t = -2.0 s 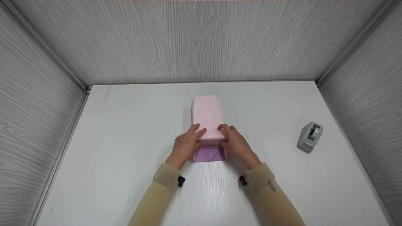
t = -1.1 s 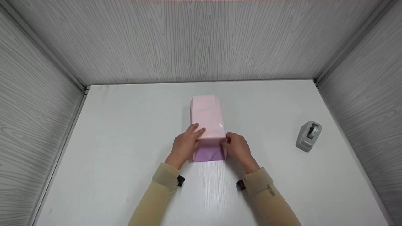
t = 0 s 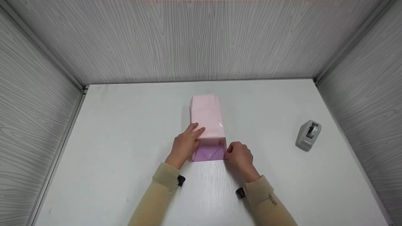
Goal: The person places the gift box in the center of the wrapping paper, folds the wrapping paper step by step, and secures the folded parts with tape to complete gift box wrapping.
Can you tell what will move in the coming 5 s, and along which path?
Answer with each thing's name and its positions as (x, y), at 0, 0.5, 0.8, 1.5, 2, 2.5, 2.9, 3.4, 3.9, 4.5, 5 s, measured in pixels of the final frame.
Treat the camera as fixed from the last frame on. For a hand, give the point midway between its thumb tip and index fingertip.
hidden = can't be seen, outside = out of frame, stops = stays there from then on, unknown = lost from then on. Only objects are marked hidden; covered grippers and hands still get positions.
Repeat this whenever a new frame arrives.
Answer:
right hand: (226, 152) (225, 146) (224, 143) (223, 139) (223, 144) (221, 144) (215, 145) (215, 150) (211, 158) (213, 156) (205, 168)

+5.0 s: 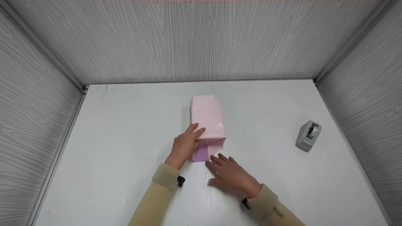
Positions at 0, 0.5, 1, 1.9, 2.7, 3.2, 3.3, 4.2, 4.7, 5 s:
left hand: (200, 132) (200, 132) (201, 132) (201, 132) (190, 138) (190, 139) (190, 139) (191, 143) (190, 146) (190, 147)
right hand: (205, 168) (212, 158) (221, 134) (214, 132) stops

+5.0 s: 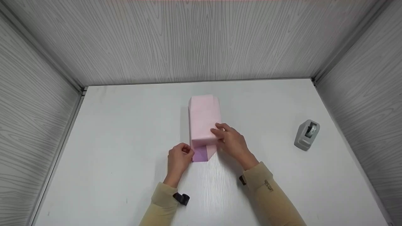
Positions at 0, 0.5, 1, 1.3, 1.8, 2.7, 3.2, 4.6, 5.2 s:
left hand: (189, 148) (189, 151) (191, 151) (195, 149) (198, 152) (204, 161) (206, 163) (207, 163) (207, 166)

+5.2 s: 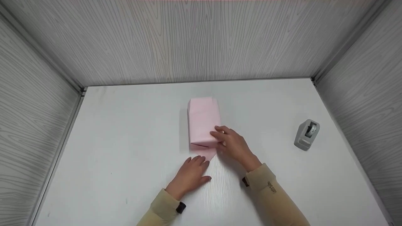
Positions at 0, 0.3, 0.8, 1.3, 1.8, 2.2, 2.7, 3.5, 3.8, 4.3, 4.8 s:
left hand: (206, 166) (205, 168) (204, 165) (206, 157) (205, 157) (205, 155) (205, 151) (203, 142) stops

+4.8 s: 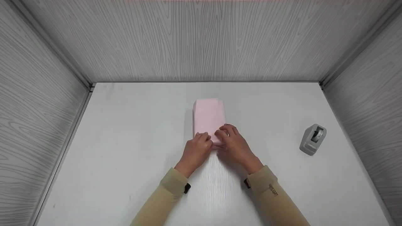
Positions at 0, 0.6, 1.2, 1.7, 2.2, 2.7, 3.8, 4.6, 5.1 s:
right hand: (214, 138) (211, 137) (212, 136) (212, 135) (212, 135) (215, 135) (305, 138) (312, 142) (314, 141)

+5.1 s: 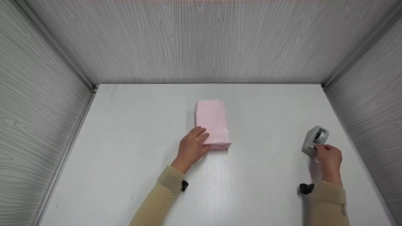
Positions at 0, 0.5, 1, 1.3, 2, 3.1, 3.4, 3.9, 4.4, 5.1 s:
piece of clear tape: hidden hidden hidden hidden (313, 156) hidden hidden hidden (258, 168) (220, 158)
right hand: (316, 143) (317, 142) (315, 144) (316, 146) (310, 149) (311, 153) (312, 155) (292, 153) (251, 155) (214, 150)

